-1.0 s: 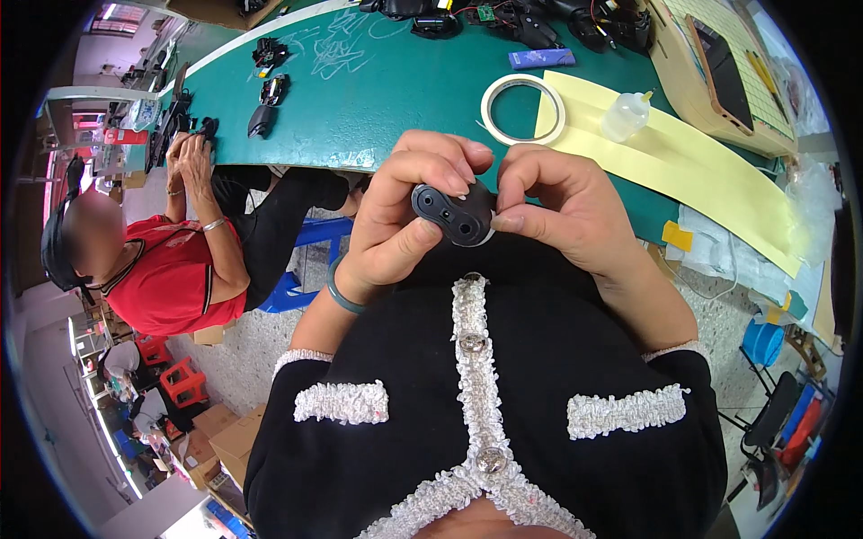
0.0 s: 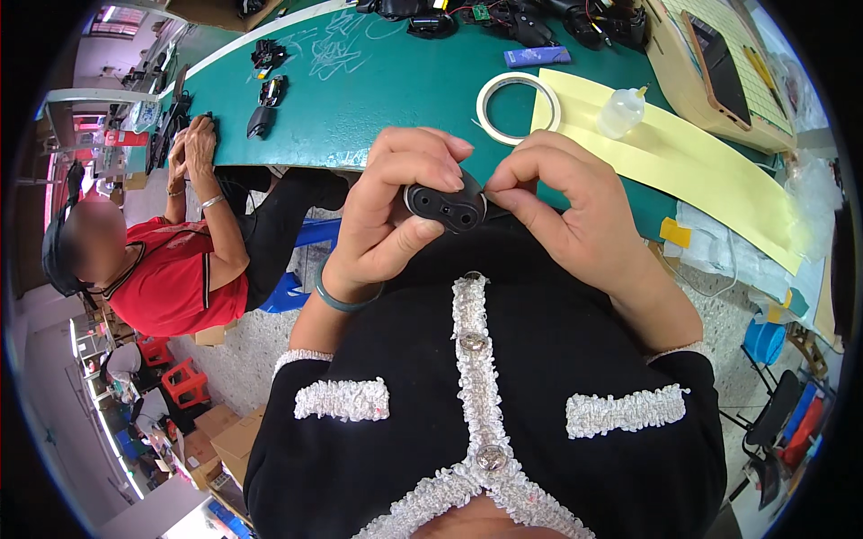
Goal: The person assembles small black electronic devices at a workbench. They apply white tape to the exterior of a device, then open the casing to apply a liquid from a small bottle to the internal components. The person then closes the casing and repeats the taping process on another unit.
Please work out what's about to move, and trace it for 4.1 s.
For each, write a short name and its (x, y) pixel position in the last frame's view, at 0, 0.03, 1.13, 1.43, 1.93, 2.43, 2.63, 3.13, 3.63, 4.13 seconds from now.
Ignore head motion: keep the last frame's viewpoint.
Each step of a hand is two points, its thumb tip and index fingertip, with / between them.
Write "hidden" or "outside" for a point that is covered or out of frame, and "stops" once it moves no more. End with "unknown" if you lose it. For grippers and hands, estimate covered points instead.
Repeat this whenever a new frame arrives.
small black electronic device: (446, 205) (447, 204) (434, 174) (427, 158) (438, 146) (445, 157) (458, 177) (434, 154) (465, 203) (468, 170)
strip of white tape: (484, 199) (484, 199) (476, 190) (469, 176) (460, 170) (469, 163) (486, 192) (461, 155) (502, 203) (499, 183)
left hand: (444, 228)/(450, 180) (445, 228)/(451, 180) (428, 189)/(428, 146) (424, 170)/(418, 127) (444, 161)/(426, 125) (450, 175)/(434, 136) (462, 199)/(455, 153) (435, 167)/(419, 129) (469, 225)/(462, 182) (464, 182)/(464, 144)
right hand: (503, 198)/(503, 188) (503, 198)/(503, 187) (496, 192)/(503, 182) (488, 210)/(503, 139) (480, 195)/(501, 188) (487, 158)/(508, 147) (495, 183)/(512, 169) (494, 186)/(516, 150) (482, 230)/(483, 178) (480, 196)/(487, 151)

